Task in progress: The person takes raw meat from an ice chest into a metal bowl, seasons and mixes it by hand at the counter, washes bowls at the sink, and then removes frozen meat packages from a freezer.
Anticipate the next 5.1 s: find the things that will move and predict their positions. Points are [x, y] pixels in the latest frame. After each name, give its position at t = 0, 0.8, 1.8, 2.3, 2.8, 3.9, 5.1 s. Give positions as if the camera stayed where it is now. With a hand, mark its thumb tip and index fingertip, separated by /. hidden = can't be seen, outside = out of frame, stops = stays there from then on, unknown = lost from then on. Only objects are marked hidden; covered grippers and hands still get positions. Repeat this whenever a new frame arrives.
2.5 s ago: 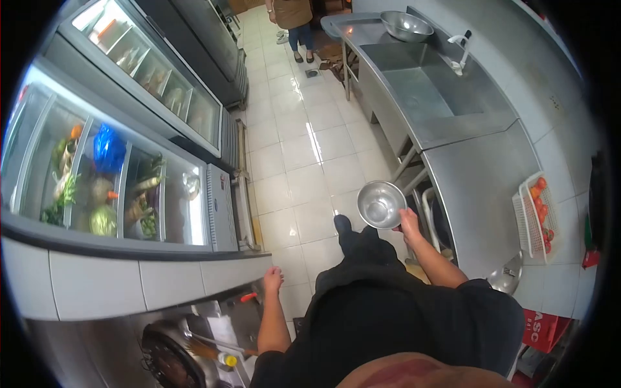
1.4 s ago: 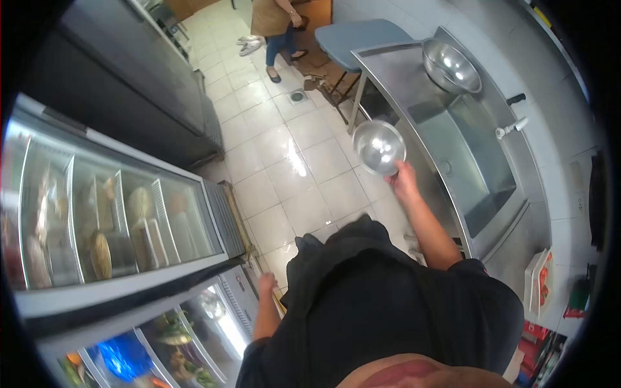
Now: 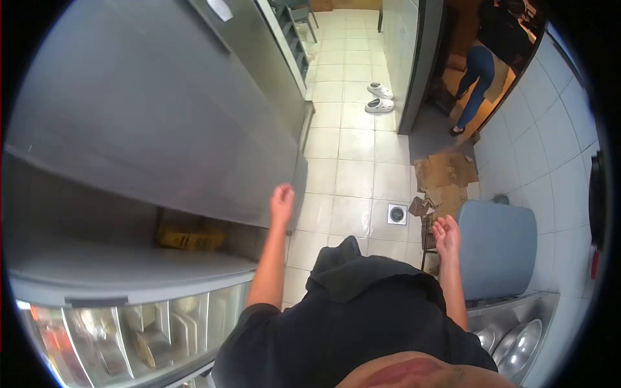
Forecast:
grey freezer door: [165, 131] [203, 126] [250, 149] [264, 285] [268, 309] [268, 331] [301, 321]
plastic bag of red meat packages: hidden hidden [261, 163] [261, 163] [261, 163] [261, 167] [478, 245]
left hand: [290, 192]/[289, 189] [227, 26]/[211, 31] [335, 50]/[332, 43] [396, 304]/[341, 302] outside/[305, 383] [322, 331]/[313, 333] [493, 196]/[488, 196]
right hand: [449, 217]/[447, 215] [423, 103]/[423, 103] [373, 114]/[372, 116] [360, 135]/[360, 138] [340, 125]/[338, 129] [262, 158]/[256, 163] [492, 242]/[495, 254]

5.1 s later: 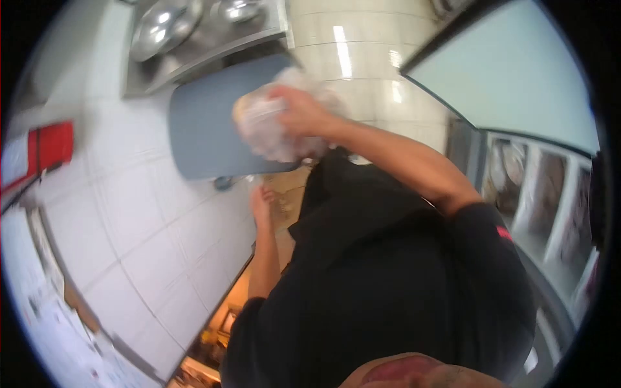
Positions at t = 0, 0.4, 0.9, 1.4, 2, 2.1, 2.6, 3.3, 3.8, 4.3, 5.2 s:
plastic bag of red meat packages: [277, 121] [262, 112] stops
small white knotted plastic bag: [512, 163] [512, 163] [512, 163] [513, 160] [509, 158] [503, 160] [446, 154] [395, 125] [411, 144] [403, 154] [424, 148]
left hand: [257, 189]/[263, 188] [280, 210]/[278, 214] [325, 165]/[321, 168] [369, 157]/[366, 159] [361, 154]/[357, 157] [362, 153]/[359, 156] [395, 158]/[392, 155] [390, 148]/[379, 116] [393, 152]/[389, 141] [391, 158]/[395, 152] [415, 154]/[414, 151]
right hand: [284, 117]/[271, 101] [295, 120]/[287, 112] [494, 163]/[506, 167] [512, 161]/[516, 154] [514, 175]/[516, 171] [513, 175]/[515, 172] [466, 161]/[465, 158] [393, 147]/[393, 146] [404, 158]/[396, 153] [472, 167]/[471, 167] [484, 171]/[484, 171]

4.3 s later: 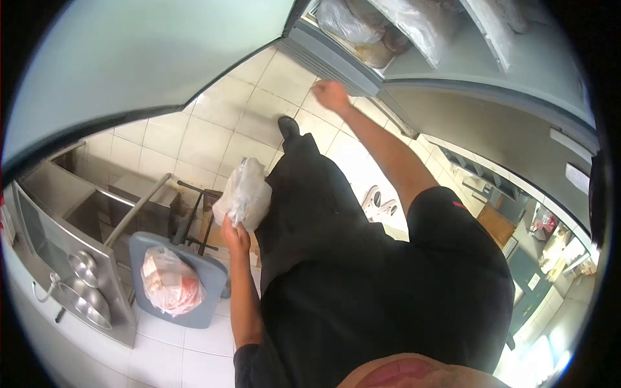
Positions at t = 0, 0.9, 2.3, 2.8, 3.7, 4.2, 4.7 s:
small white knotted plastic bag: [244, 194] [259, 142] [255, 155] [258, 161] [252, 168] [249, 176] [251, 169]
large translucent knotted plastic bag: [347, 18] [347, 18] [347, 18] [347, 18] [347, 18] [347, 18] [331, 37]
clear plastic bag of pale food: hidden hidden [349, 20] [345, 21] [432, 46] [421, 24] [420, 27]
metal tray: [371, 53] [368, 51] [358, 73] stops
left hand: [238, 223]/[235, 212] [253, 176]/[251, 171] [250, 189]/[248, 180] [252, 195]/[251, 186] [245, 201]/[245, 192] [249, 207]/[247, 199] [250, 201]/[249, 195]
right hand: [313, 90]/[314, 87] [342, 48]/[342, 48] [370, 18]/[379, 20] [365, 18]/[367, 18] [470, 33]/[465, 30] [432, 32]/[444, 29] [344, 26]/[350, 19]

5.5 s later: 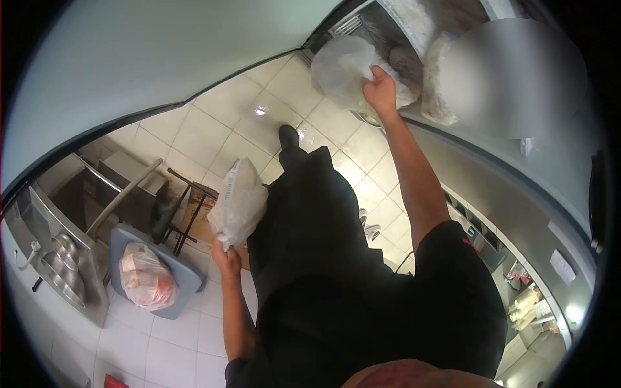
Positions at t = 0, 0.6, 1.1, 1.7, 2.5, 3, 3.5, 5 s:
small white knotted plastic bag: [239, 203] [201, 261] [184, 290] [170, 337] [158, 333] [152, 317] [145, 337] [156, 343]
large translucent knotted plastic bag: [350, 73] [317, 128] [323, 132] [270, 155] [182, 236] [196, 220] [217, 204] [163, 315]
left hand: [227, 243]/[226, 234] [192, 297]/[191, 288] [176, 315]/[174, 308] [173, 361]/[167, 359] [153, 355]/[152, 352] [152, 329]/[149, 330] [162, 323]/[152, 332] [152, 327]/[147, 327]
right hand: [366, 81]/[368, 72] [341, 127]/[346, 118] [346, 127]/[350, 116] [275, 152]/[275, 138] [183, 250]/[177, 236] [206, 234]/[192, 216] [228, 207]/[218, 199] [157, 322]/[155, 324]

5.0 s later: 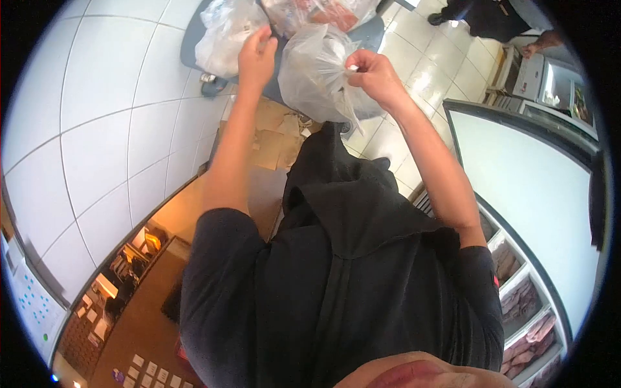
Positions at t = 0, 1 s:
left hand: [280, 40]/[271, 26] [321, 62]/[321, 57]
right hand: [352, 77]/[349, 70] [383, 38]/[383, 33]

